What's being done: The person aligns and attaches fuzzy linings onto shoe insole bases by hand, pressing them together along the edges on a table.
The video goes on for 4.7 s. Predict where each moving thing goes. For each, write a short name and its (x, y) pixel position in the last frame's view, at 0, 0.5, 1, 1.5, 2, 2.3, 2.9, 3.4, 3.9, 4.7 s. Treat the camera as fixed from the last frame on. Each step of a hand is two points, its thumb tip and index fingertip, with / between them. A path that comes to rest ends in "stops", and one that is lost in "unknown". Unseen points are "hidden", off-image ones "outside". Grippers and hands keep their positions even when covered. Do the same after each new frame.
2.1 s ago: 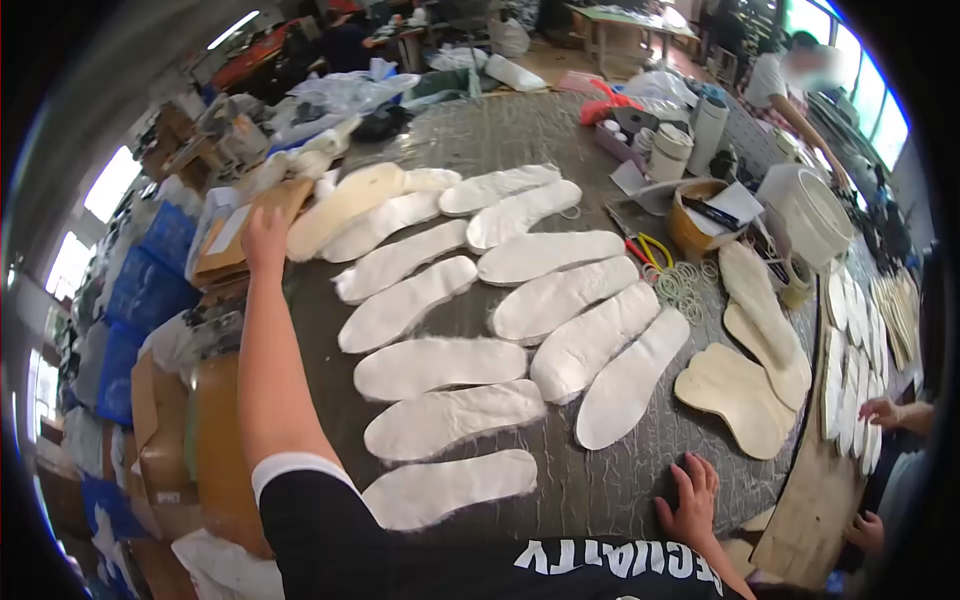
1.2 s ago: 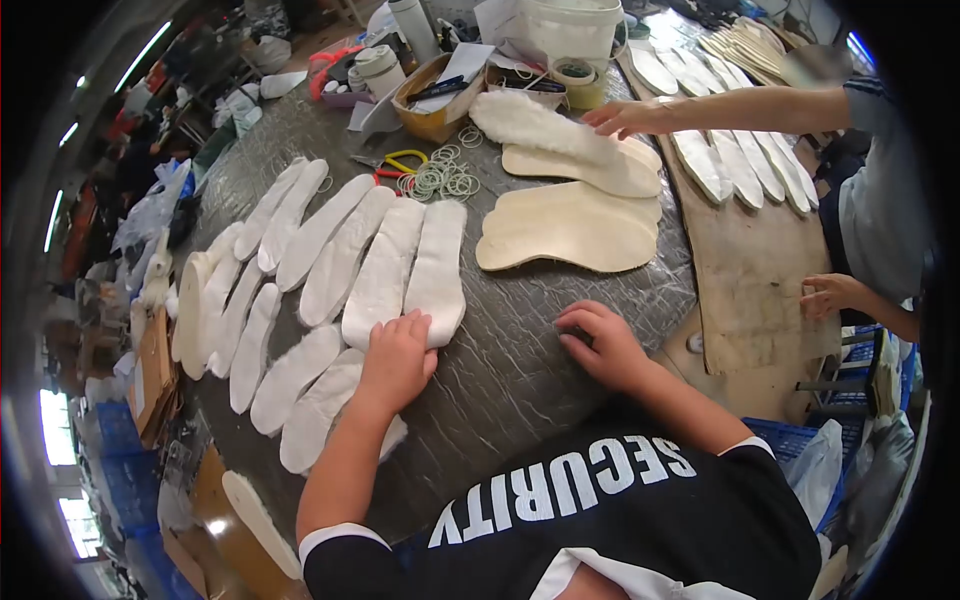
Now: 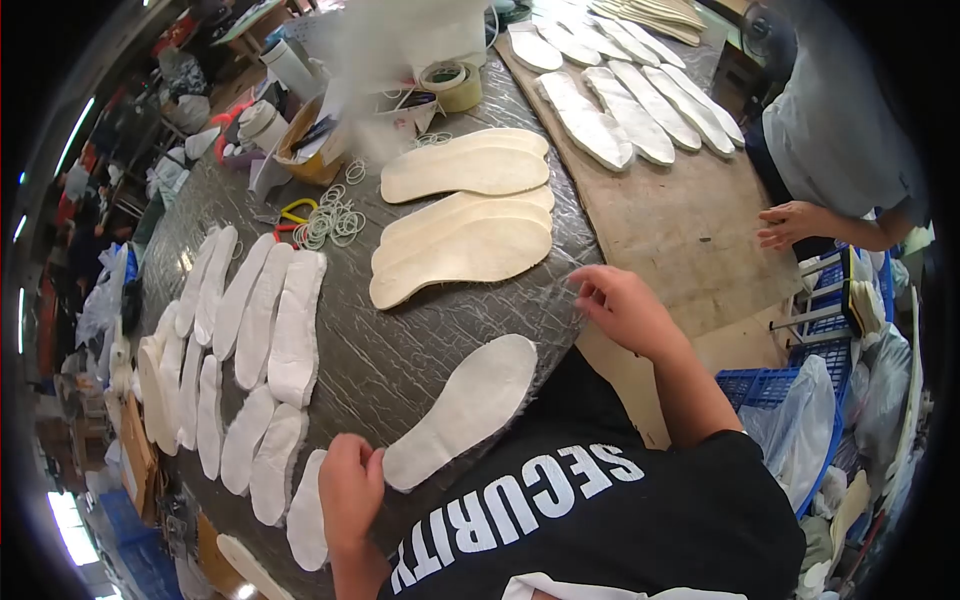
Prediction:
white fuzzy insole lining: (462, 411) (459, 414) (459, 414) (459, 414) (471, 409) (476, 406) (513, 403) (509, 412) (509, 413) (455, 422)
beige insole base marked 6: (462, 256) (451, 244) (497, 168) (447, 248) (455, 418) (420, 414) (475, 398) (478, 396) (478, 398) (479, 410)
left hand: (379, 453)/(365, 455) (398, 283)/(394, 265) (381, 243)/(397, 264) (378, 291)/(317, 275) (433, 468)/(420, 418) (441, 480)/(388, 429) (484, 451)/(451, 402) (488, 444)/(452, 398) (484, 448)/(455, 400) (492, 450)/(464, 397)
right hand: (580, 307)/(573, 281) (490, 262)/(484, 251) (539, 155)/(532, 165) (517, 224)/(507, 218) (454, 362)/(450, 356) (533, 346)/(527, 331) (550, 353)/(532, 342) (547, 354)/(534, 344) (545, 354)/(533, 345) (516, 417)/(472, 356)

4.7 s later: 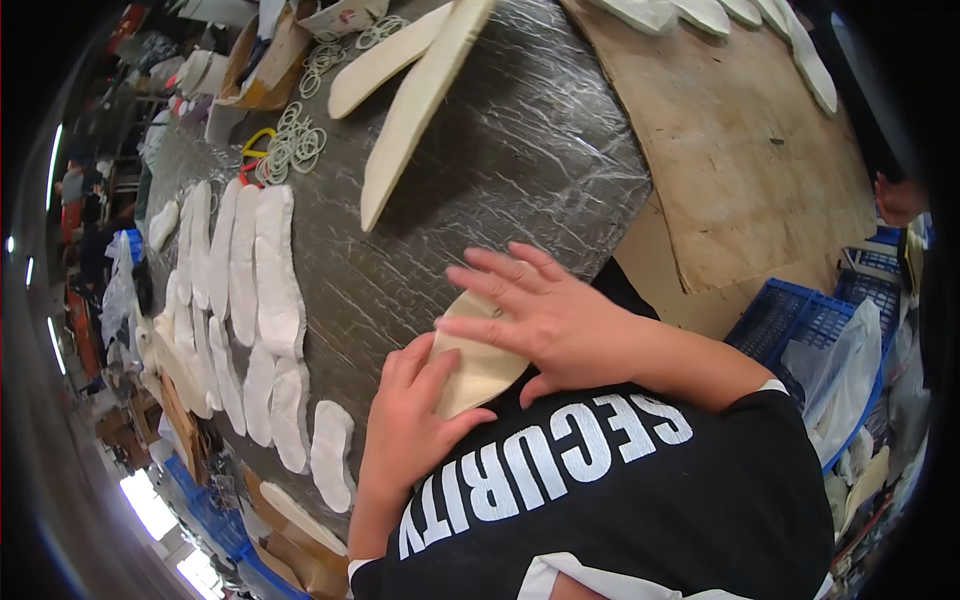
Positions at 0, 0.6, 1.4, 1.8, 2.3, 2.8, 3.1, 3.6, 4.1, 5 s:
white fuzzy insole lining: (458, 362) (406, 375) (430, 383) (406, 383) (404, 382) (395, 389) (394, 384) (406, 381) (437, 379) (449, 422)
beige insole base marked 6: (477, 363) (475, 358) (446, 382) (438, 386) (437, 385) (441, 380) (447, 372) (468, 363) (491, 364) (468, 375)
left hand: (490, 418)/(453, 354) (366, 431)/(348, 395) (383, 415)/(392, 413) (372, 419)/(378, 415) (374, 421)/(381, 410) (361, 428)/(370, 419) (358, 427)/(368, 419) (385, 435)/(368, 432) (386, 444)/(364, 442) (333, 408)/(340, 402)
right hand: (520, 377)/(448, 313) (394, 415)/(353, 378) (376, 399)/(381, 391) (383, 393)/(389, 387) (386, 388)/(390, 386) (386, 385)/(390, 382) (392, 379)/(393, 377) (390, 411)/(364, 399) (418, 401)/(399, 373) (456, 396)/(379, 376)

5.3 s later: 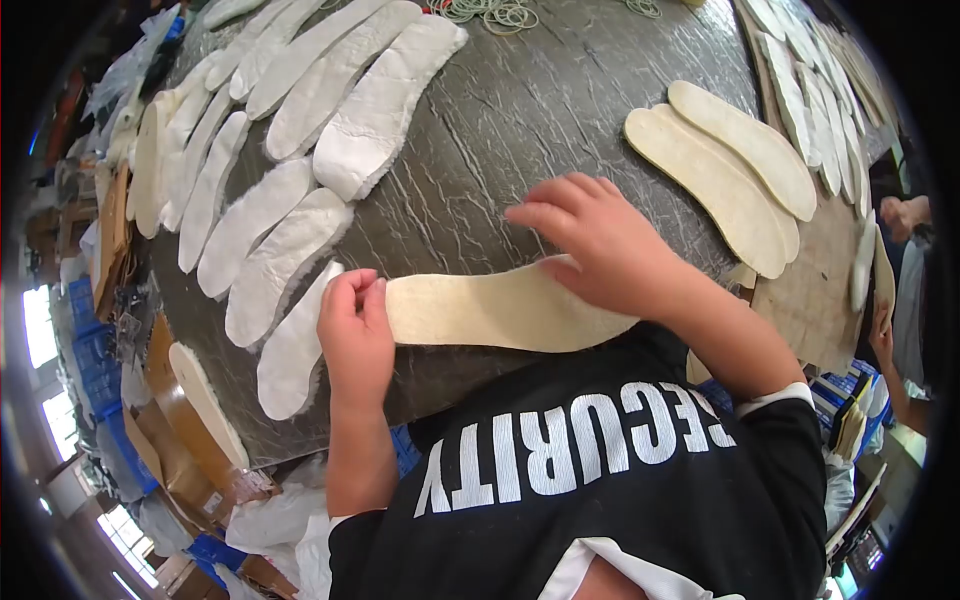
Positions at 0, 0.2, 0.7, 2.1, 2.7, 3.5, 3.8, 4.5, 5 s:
white fuzzy insole lining: (489, 343) (493, 335) (503, 313) (522, 311) (225, 379) (225, 379) (225, 379) hidden hidden
beige insole base marked 6: (502, 309) (503, 309) (503, 282) (516, 257) (211, 378) stops
white fuzzy insole lining: (295, 343) (295, 343) (295, 343) (295, 343) (305, 329) (510, 222) (462, 213) (481, 273) (563, 253)
left hand: (379, 281)/(373, 274) (480, 359)/(459, 289) (467, 332)/(449, 263) (488, 327)/(462, 262) (287, 368)/(271, 349) (408, 126)/(414, 117) (323, 227)/(334, 210) (375, 390)/(392, 365) (462, 307)/(466, 295)
right hand: (549, 278)/(512, 211) (543, 375)/(490, 311) (550, 314)/(508, 272) (544, 298)/(547, 199) (586, 276)/(583, 252) (618, 226)/(603, 175) (599, 242)/(606, 183) (559, 189)/(562, 173) (696, 236)/(720, 197)

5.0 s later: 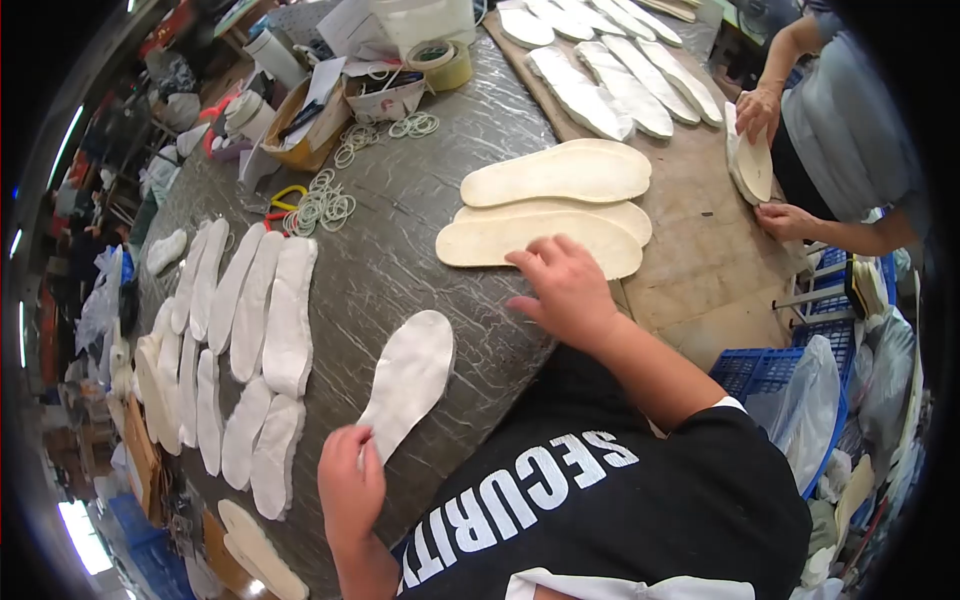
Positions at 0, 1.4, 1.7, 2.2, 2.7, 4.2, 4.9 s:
white fuzzy insole lining: (402, 387) (469, 342) stops
beige insole base marked 6: (534, 243) (536, 217) (534, 220) (541, 235) (551, 227) (770, 229) (394, 322)
left hand: (367, 445)/(367, 437) (457, 176)/(469, 171) (450, 195)/(454, 186) (457, 198)/(442, 179) (454, 223)/(446, 193) (471, 211)/(455, 185) (346, 352)/(332, 304)
right hand: (518, 303)/(515, 260) (570, 237)/(573, 224) (573, 228)/(577, 219) (504, 255)/(501, 184) (523, 169)/(532, 160) (848, 220)/(839, 189) (535, 332)/(506, 315)

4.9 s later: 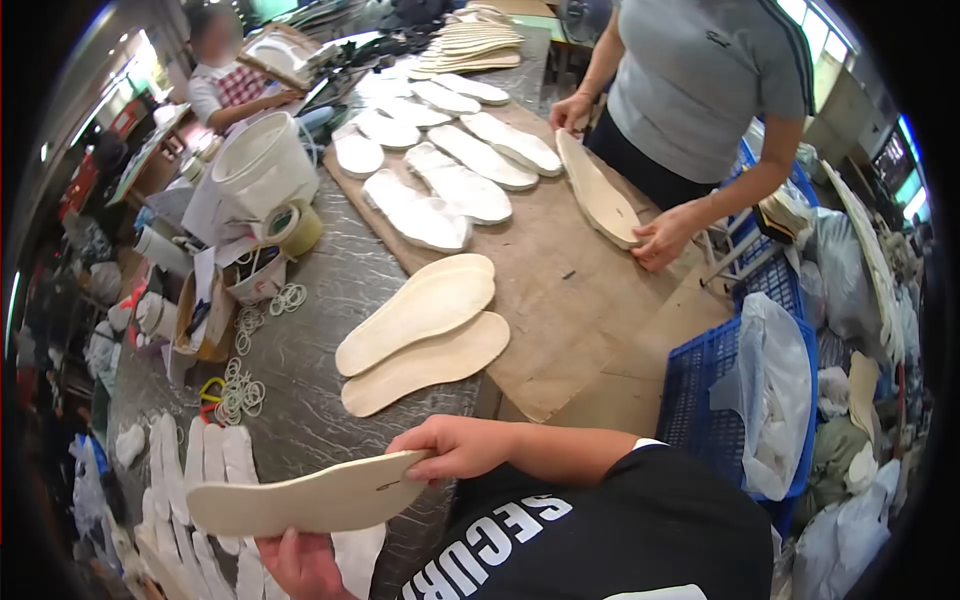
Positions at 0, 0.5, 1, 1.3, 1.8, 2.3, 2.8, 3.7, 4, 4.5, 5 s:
white fuzzy insole lining: (358, 555) (358, 555) (358, 555) (358, 555) (305, 499) (342, 495) (349, 496) hidden hidden hidden hidden
beige insole base marked 6: (312, 498) (296, 567) (306, 574) (332, 555) (349, 554) (344, 528) (348, 521) stops
left hand: (285, 531)/(262, 498) (348, 551)/(284, 572) outside/(279, 578) (367, 587)/(305, 563) (383, 593)/(329, 566) (366, 566)/(328, 543) (369, 557)/(331, 534) (374, 556)/(334, 530) (378, 555)/(337, 528) (379, 556)/(338, 525) (390, 547)/(347, 512)
right hand: (411, 481)/(385, 474) (379, 544)/(351, 551) (386, 468)/(375, 457) (373, 482)/(370, 476) (361, 491)/(355, 483) (380, 479)/(366, 472) (381, 479)/(365, 470) (382, 479)/(365, 468) (385, 478)/(367, 467) (386, 478)/(367, 467) (391, 531)/(320, 493)

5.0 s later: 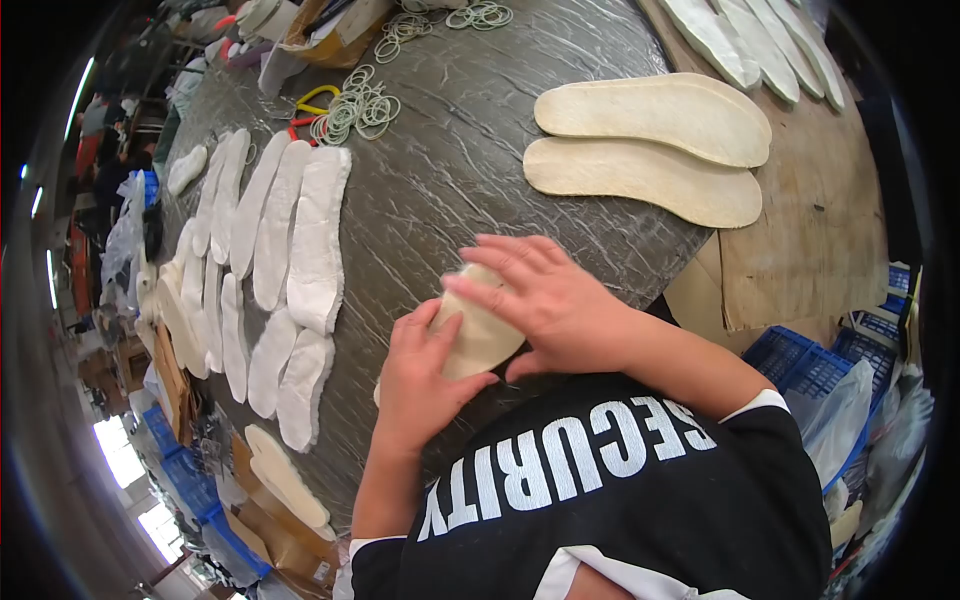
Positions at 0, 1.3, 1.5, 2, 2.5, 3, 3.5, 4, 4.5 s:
white fuzzy insole lining: hidden (428, 341) (423, 343) (397, 369) (398, 381) (372, 377) (364, 376) (372, 353) (407, 298)
beige insole base marked 6: (470, 330) (470, 357) (462, 358) (457, 363) (454, 364) (457, 356) (464, 353) (475, 336) (522, 296)
left hand: (489, 379)/(459, 312) (411, 373)/(408, 369) (410, 371)/(404, 368) (382, 375)/(392, 369) (413, 377)/(420, 379) (401, 375)/(415, 372) (398, 373)/(408, 374) (400, 368)/(406, 371) (389, 335)/(389, 339)
right hand: (512, 365)/(450, 280) (537, 376)/(480, 283) (519, 370)/(468, 286) (425, 360)/(419, 358) (423, 361)/(418, 350) (428, 348)/(413, 340) (431, 345)/(414, 336) (432, 345)/(412, 321) (480, 283)/(453, 242)

